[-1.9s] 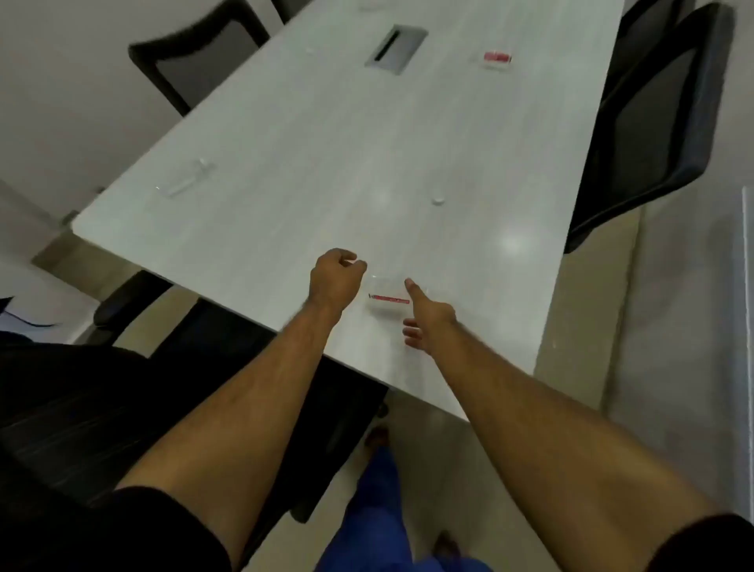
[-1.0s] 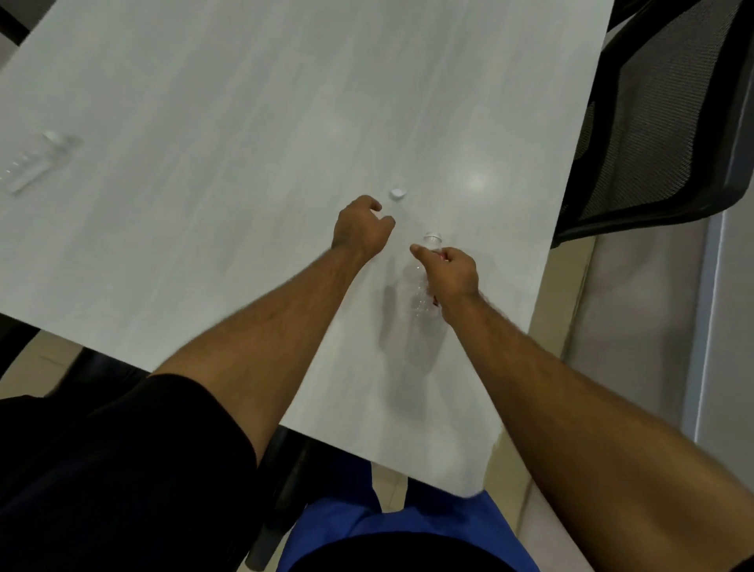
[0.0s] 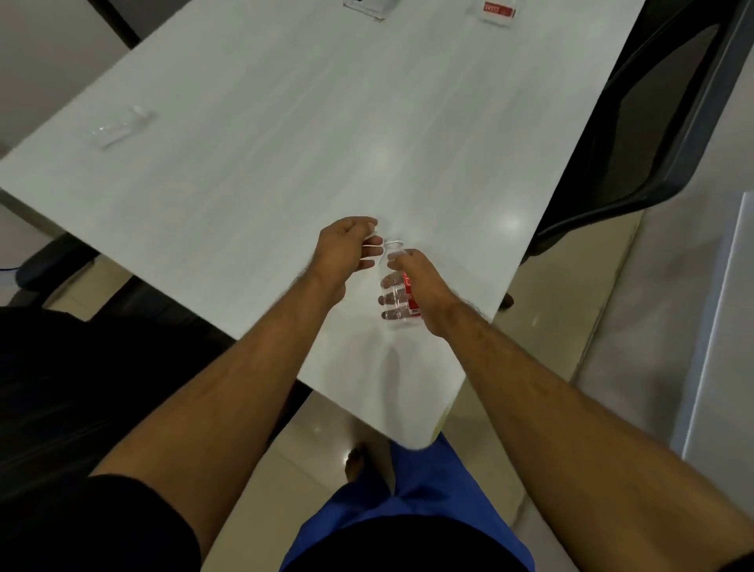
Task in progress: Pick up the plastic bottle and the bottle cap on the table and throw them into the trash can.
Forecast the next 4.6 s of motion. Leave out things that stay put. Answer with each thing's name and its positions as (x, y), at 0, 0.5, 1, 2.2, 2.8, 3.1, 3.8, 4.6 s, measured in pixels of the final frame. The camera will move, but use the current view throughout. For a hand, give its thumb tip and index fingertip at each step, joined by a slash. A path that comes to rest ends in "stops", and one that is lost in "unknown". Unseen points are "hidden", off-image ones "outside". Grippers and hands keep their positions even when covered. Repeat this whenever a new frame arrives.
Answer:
clear plastic bottle with red label: (401, 284) (354, 391) outside outside outside outside outside outside
small white bottle cap: (372, 229) (337, 329) outside outside outside outside outside (16, 134)
clear plastic bottle with red label and white cap: (118, 126) (118, 126) (118, 126) (118, 126) (118, 126) (118, 126) (118, 126) (97, 118)
left hand: (367, 226)/(376, 224) (328, 332)/(337, 317) outside outside outside outside outside (65, 121)/(99, 129)
right hand: (389, 257)/(386, 267) (330, 372)/(351, 350) outside outside outside outside outside outside/(5, 140)

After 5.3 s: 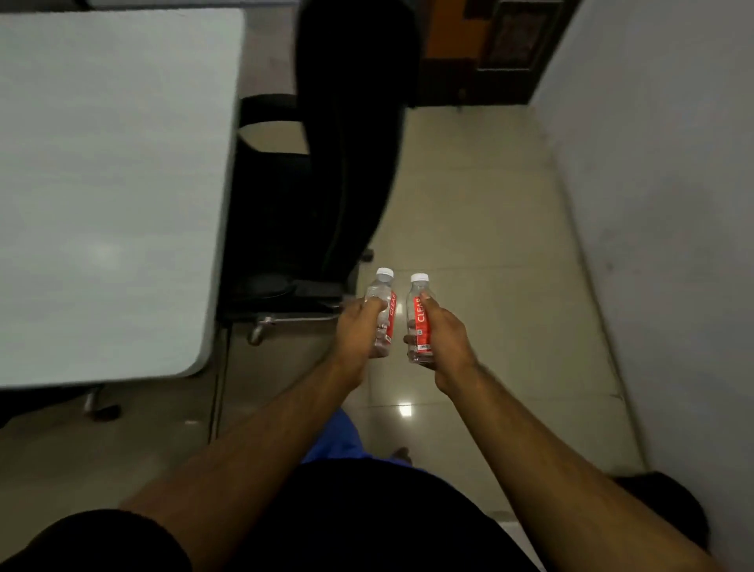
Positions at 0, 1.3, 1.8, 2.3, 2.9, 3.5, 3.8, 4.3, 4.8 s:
clear plastic bottle with red label: (421, 321) outside (722, 529) (694, 528) outside hidden hidden hidden hidden
small white bottle cap: (419, 278) outside (716, 552) (685, 540) hidden hidden hidden hidden hidden
clear plastic bottle with red label and white cap: (379, 313) outside (737, 526) (696, 528) outside hidden hidden hidden hidden
left hand: (381, 304)/(387, 307) outside (728, 523)/(726, 528) (692, 524)/(688, 525) outside (518, 444)/(511, 461) (281, 467)/(260, 479) outside outside
right hand: (423, 293)/(409, 313) outside (704, 533)/(699, 528) (682, 528)/(674, 524) outside (464, 389)/(469, 391) (250, 388)/(249, 396) outside outside

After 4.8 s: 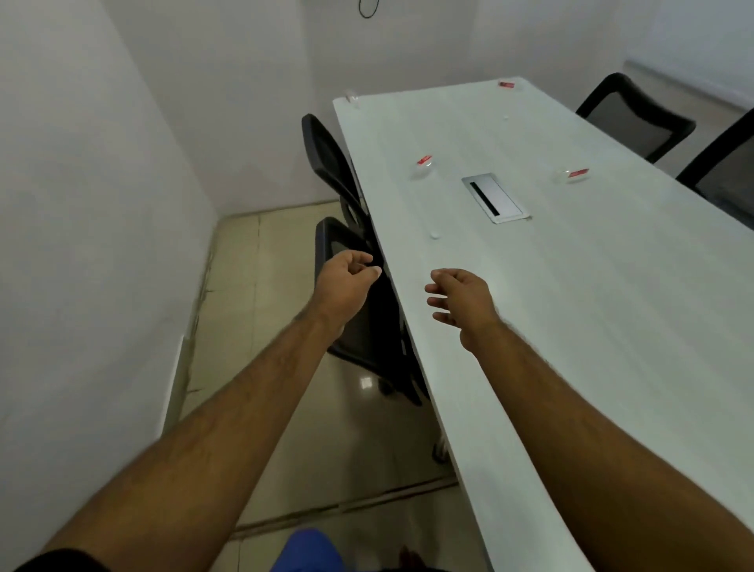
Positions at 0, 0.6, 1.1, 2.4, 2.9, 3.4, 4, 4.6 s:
clear plastic bottle with red label: (422, 166) (422, 166) (422, 166) (402, 151) (361, 128) (317, 102) (278, 80) (321, 82)
small white bottle cap: (435, 235) (435, 235) (435, 233) (424, 146) (382, 121) (329, 96) (284, 71) (330, 78)
left hand: (376, 267)/(372, 259) (387, 194)/(388, 194) (416, 203)/(418, 204) (402, 144)/(409, 146) (361, 118)/(366, 130) (309, 101)/(321, 96) (270, 78)/(283, 73) (318, 80)/(322, 80)
right hand: (436, 275)/(433, 276) (407, 214)/(415, 219) (429, 229)/(437, 231) (426, 142)/(427, 146) (383, 119)/(385, 121) (330, 88)/(329, 104) (287, 64)/(281, 76) (332, 73)/(330, 81)

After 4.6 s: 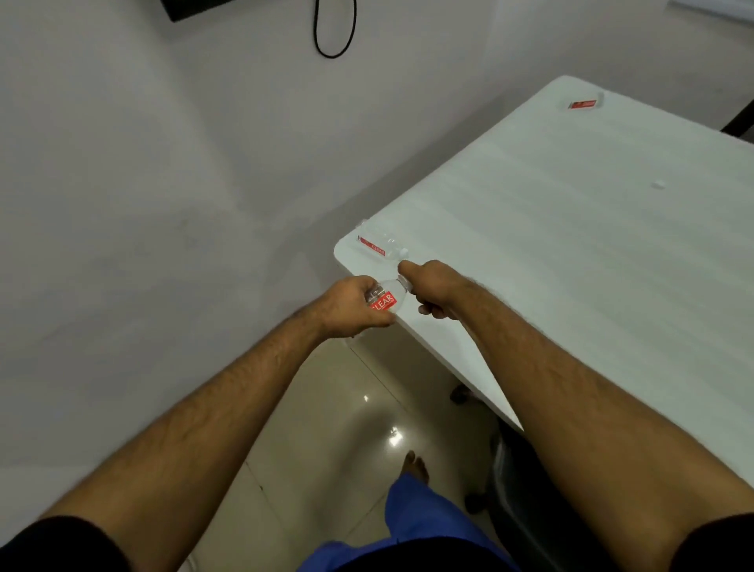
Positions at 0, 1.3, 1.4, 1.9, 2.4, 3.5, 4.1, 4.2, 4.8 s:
clear plastic bottle with red label: (384, 297) (409, 223) (428, 241) (665, 488) outside hidden hidden hidden hidden
small white bottle cap: (405, 283) (426, 213) (446, 230) outside hidden hidden hidden hidden hidden
clear plastic bottle with red label and white cap: (381, 243) (426, 257) (449, 281) outside hidden hidden hidden hidden hidden
left hand: (396, 317)/(384, 293) (412, 234)/(411, 219) (429, 253)/(428, 235) (716, 566)/(691, 480) unknown
right hand: (405, 269)/(408, 288) (414, 257)/(440, 265) (437, 278)/(464, 290) outside unknown

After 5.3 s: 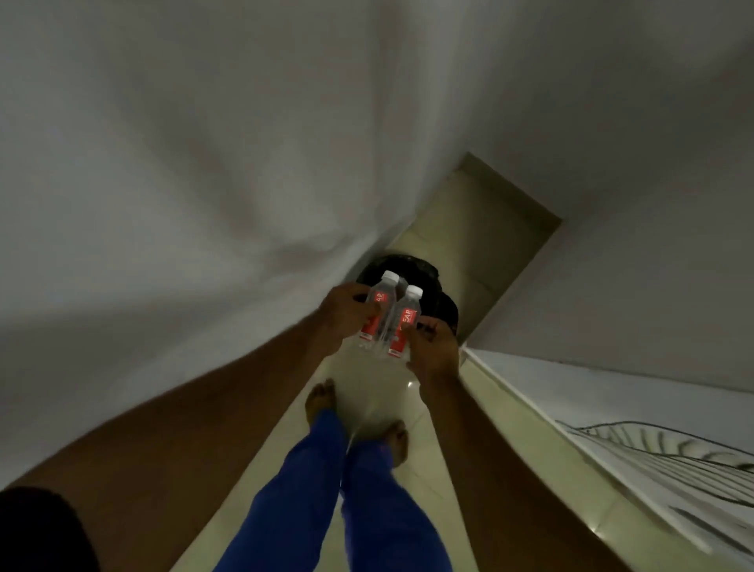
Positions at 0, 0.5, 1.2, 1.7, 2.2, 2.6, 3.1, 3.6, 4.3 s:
clear plastic bottle with red label: (377, 311) (389, 295) (366, 343) hidden hidden hidden hidden hidden hidden
clear plastic bottle with red label and white cap: (403, 323) (402, 305) hidden hidden hidden hidden hidden hidden hidden
left hand: (380, 307)/(375, 299) (403, 287)/(399, 293) (470, 385)/(481, 375) unknown
right hand: (402, 321)/(409, 320) (408, 303)/(402, 302) (521, 445)/(521, 425) unknown

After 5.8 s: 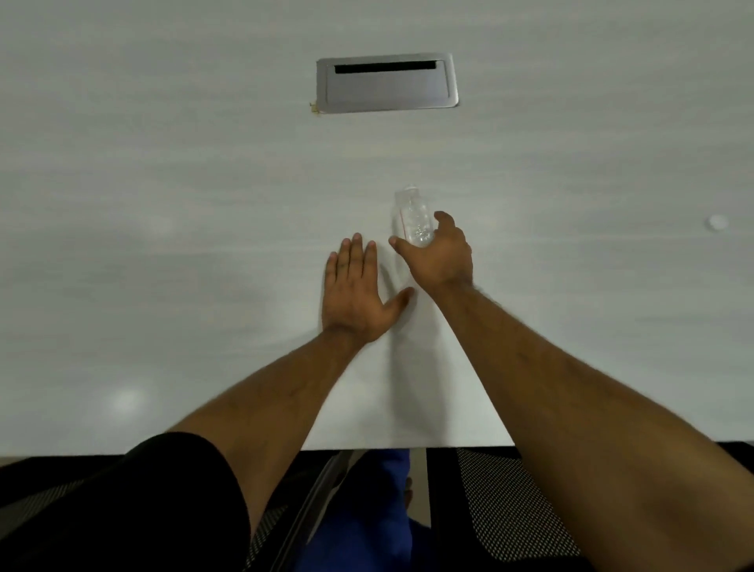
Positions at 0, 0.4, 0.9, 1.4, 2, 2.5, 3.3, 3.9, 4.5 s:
clear plastic bottle with red label: (413, 218) (523, 243) outside outside outside outside outside outside outside
small white bottle cap: (716, 223) (716, 223) (716, 223) outside outside outside outside outside outside
left hand: (407, 287)/(367, 245) (461, 270)/(430, 241) (730, 251)/(696, 216) outside outside outside outside outside outside
right hand: (391, 237)/(436, 217) (503, 258)/(516, 245) outside outside outside outside outside outside outside

